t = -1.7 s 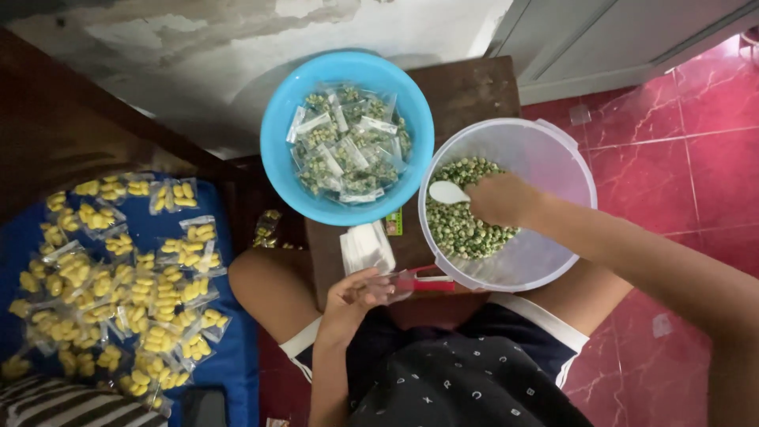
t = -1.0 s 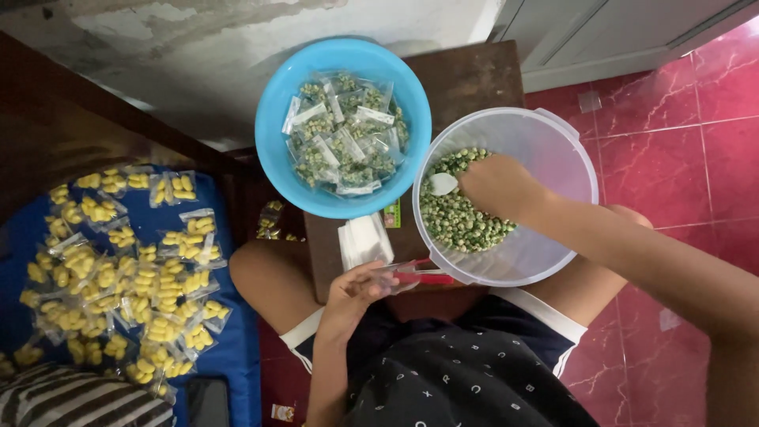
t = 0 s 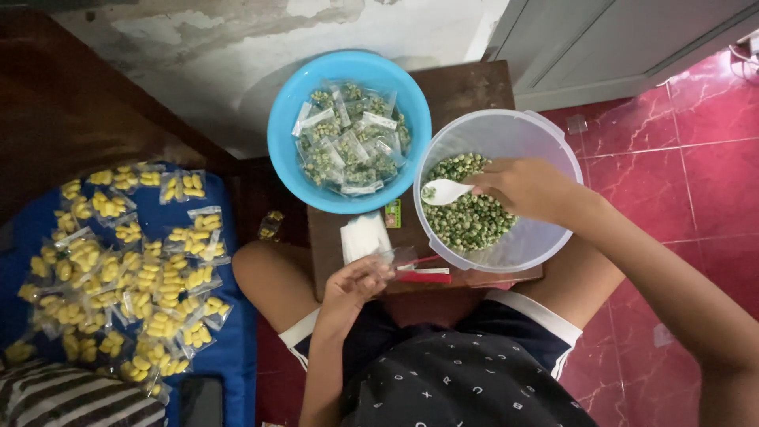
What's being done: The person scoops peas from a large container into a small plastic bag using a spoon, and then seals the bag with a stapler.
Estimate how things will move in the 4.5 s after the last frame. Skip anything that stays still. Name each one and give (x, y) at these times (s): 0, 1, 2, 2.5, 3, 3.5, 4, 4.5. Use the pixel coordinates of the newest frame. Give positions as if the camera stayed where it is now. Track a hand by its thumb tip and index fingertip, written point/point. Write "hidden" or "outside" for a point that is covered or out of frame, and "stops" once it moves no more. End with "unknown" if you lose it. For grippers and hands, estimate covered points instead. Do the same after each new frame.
white plastic spoon: (467, 187) (475, 244) (499, 190) (475, 183) (465, 172) (452, 171) (457, 177) (470, 191)
small clear plastic bag: (391, 261) (404, 260) (342, 273) (359, 276) (358, 269) (357, 268) (361, 266) (370, 263)
left hand: (377, 280)/(377, 258) (395, 277)/(401, 256) (354, 286)/(360, 268) (357, 290)/(370, 272) (353, 283)/(368, 265) (351, 279)/(366, 265) (354, 279)/(368, 263) (362, 278)/(374, 258)
right hand: (477, 191)/(475, 188) (492, 259)/(476, 235) (513, 196)/(526, 187) (486, 184)/(488, 178) (479, 169)/(486, 176) (462, 167)/(472, 177) (461, 178)/(467, 179) (479, 195)/(478, 188)

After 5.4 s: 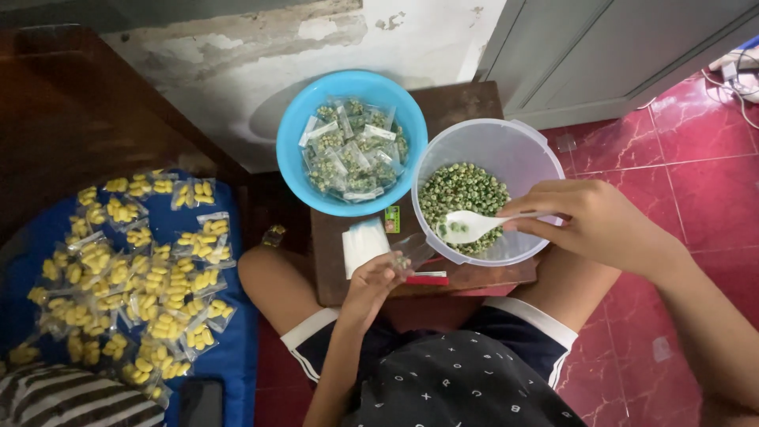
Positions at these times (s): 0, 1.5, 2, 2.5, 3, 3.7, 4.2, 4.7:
white plastic spoon: (495, 221) (474, 195) (451, 208) stops
small clear plastic bag: (406, 256) (419, 266) (437, 234) (442, 237) (447, 235) (452, 236) (451, 232) (442, 238)
left hand: (393, 273)/(401, 256) (405, 277)/(423, 263) (417, 254)/(429, 243) (431, 248)/(432, 230) (428, 246)/(434, 239) (426, 240)/(432, 238) (424, 238)/(427, 236) (422, 247)/(422, 230)
right hand: (514, 237)/(498, 219) (482, 201)/(484, 194) (457, 247)/(455, 223) (456, 240)/(457, 235) (461, 235)/(463, 231) (479, 229)/(484, 227) (477, 230)/(474, 215) (457, 248)/(453, 244)

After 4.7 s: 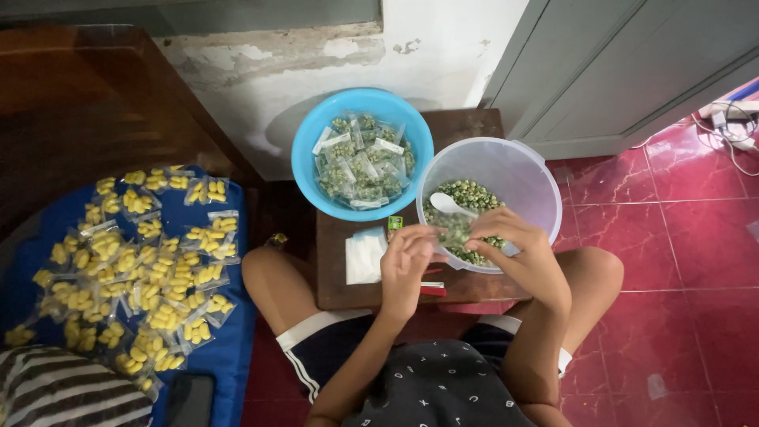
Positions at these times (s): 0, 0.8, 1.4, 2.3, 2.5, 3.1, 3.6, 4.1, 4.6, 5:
small clear plastic bag: (452, 237) (444, 249) (442, 243) (439, 232) (442, 230) (442, 232) (440, 233) (444, 240) (440, 258) (442, 265)
left hand: (432, 245)/(432, 230) (444, 254)/(442, 248) (436, 245)/(435, 234) (439, 240)/(422, 205) (440, 241)/(434, 216) (428, 225)/(435, 214) (429, 228)/(422, 201) (438, 250)/(427, 218) (430, 252)/(429, 237) (431, 256)/(432, 249)
right hand: (466, 246)/(462, 242) (447, 256)/(445, 246) (443, 247)/(449, 239) (448, 240)/(445, 229) (448, 238)/(449, 222) (462, 223)/(455, 220) (456, 232)/(446, 220) (453, 239)/(462, 217) (451, 255)/(455, 238) (454, 260)/(456, 264)

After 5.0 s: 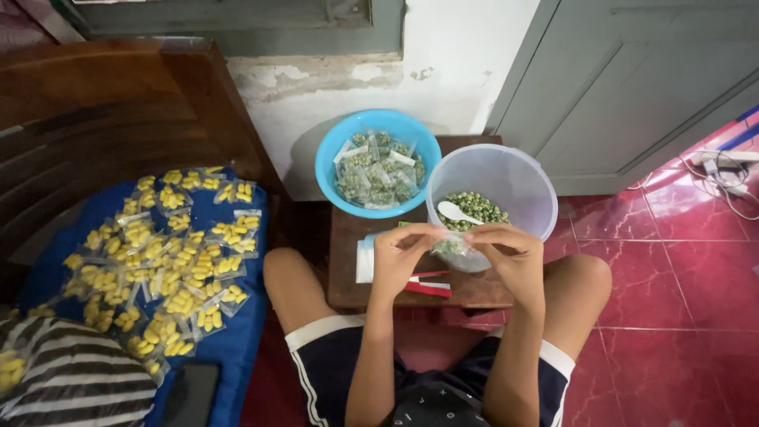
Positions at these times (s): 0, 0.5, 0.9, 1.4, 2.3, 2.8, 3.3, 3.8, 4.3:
small clear plastic bag: (452, 246) (456, 246) (448, 247) (455, 250) (451, 245) (448, 248) (453, 252) (424, 242) (442, 225)
red stapler: (426, 285) (426, 285) (426, 285) (426, 285) (426, 285) (426, 285) (426, 285) (420, 286) (439, 297)
left hand: (442, 237)/(443, 230) (446, 236)/(447, 236) (432, 243)/(436, 217) (439, 249)/(433, 215) (439, 245)/(435, 219) (433, 241)/(435, 226) (447, 247)/(444, 230) (421, 237)/(416, 223) (439, 218)/(439, 214)
right hand: (463, 243)/(465, 243) (469, 248)/(468, 239) (458, 246)/(463, 237) (467, 241)/(476, 229) (460, 243)/(466, 233) (457, 244)/(463, 235) (453, 253)/(461, 242) (406, 292)/(409, 271) (436, 304)/(431, 285)

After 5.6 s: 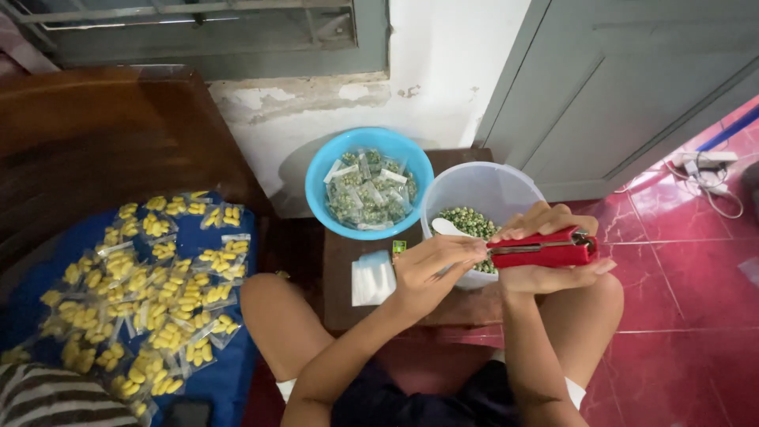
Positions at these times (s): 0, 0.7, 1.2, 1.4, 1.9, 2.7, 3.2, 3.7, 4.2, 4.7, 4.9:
small clear plastic bag: (474, 255) (483, 250) (447, 270) (440, 272) (443, 264) (448, 268) (451, 244) (472, 209) (466, 185) (474, 191) (473, 191)
red stapler: (542, 250) (553, 236) (497, 241) (486, 239) (475, 224) (484, 235) (489, 214) (535, 191) (545, 184) (554, 174) (549, 174)
left hand: (487, 251)/(488, 253) (500, 260)/(502, 248) (443, 171)/(515, 182) (446, 151)/(513, 216) (431, 160)/(488, 201) (454, 178)/(497, 217) (477, 161)/(505, 198) (482, 217)/(496, 164) (483, 191)/(484, 178) (477, 198)/(490, 181) (482, 201)/(486, 182)
right hand: (612, 269)/(551, 231) (626, 244)/(538, 224) (542, 242)/(508, 237) (525, 240)/(498, 218) (505, 227)/(465, 219) (509, 242)/(453, 252) (522, 215)/(468, 227) (597, 201)/(522, 189) (605, 209)/(544, 175) (617, 194)/(552, 164) (613, 193)/(548, 165)

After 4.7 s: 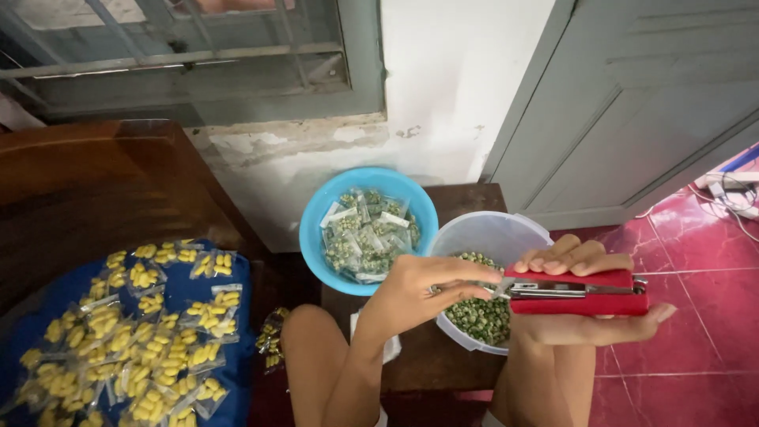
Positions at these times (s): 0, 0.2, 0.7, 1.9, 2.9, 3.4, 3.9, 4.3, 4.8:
small clear plastic bag: (477, 288) (475, 287) (477, 287) (493, 292) (437, 270) (452, 277) (448, 282) (445, 253) (426, 229)
red stapler: (576, 293) (571, 292) (572, 297) (585, 299) (518, 263) (539, 280) (536, 288) (527, 236) (520, 246)
left hand: (481, 296)/(495, 279) (487, 300)/(491, 278) (492, 292)/(494, 288) (525, 324)/(525, 278) (457, 282)/(450, 246) (477, 273)/(468, 254) (465, 278)/(464, 262) (470, 262)/(459, 225) (433, 240)/(409, 191)
right hand: (660, 322)/(572, 267) (655, 320)/(567, 268) (656, 328)/(569, 277) (664, 325)/(583, 288) (482, 290)/(474, 241) (490, 292)/(501, 258) (481, 287)/(496, 263) (490, 264)/(485, 216) (469, 276)/(488, 224)

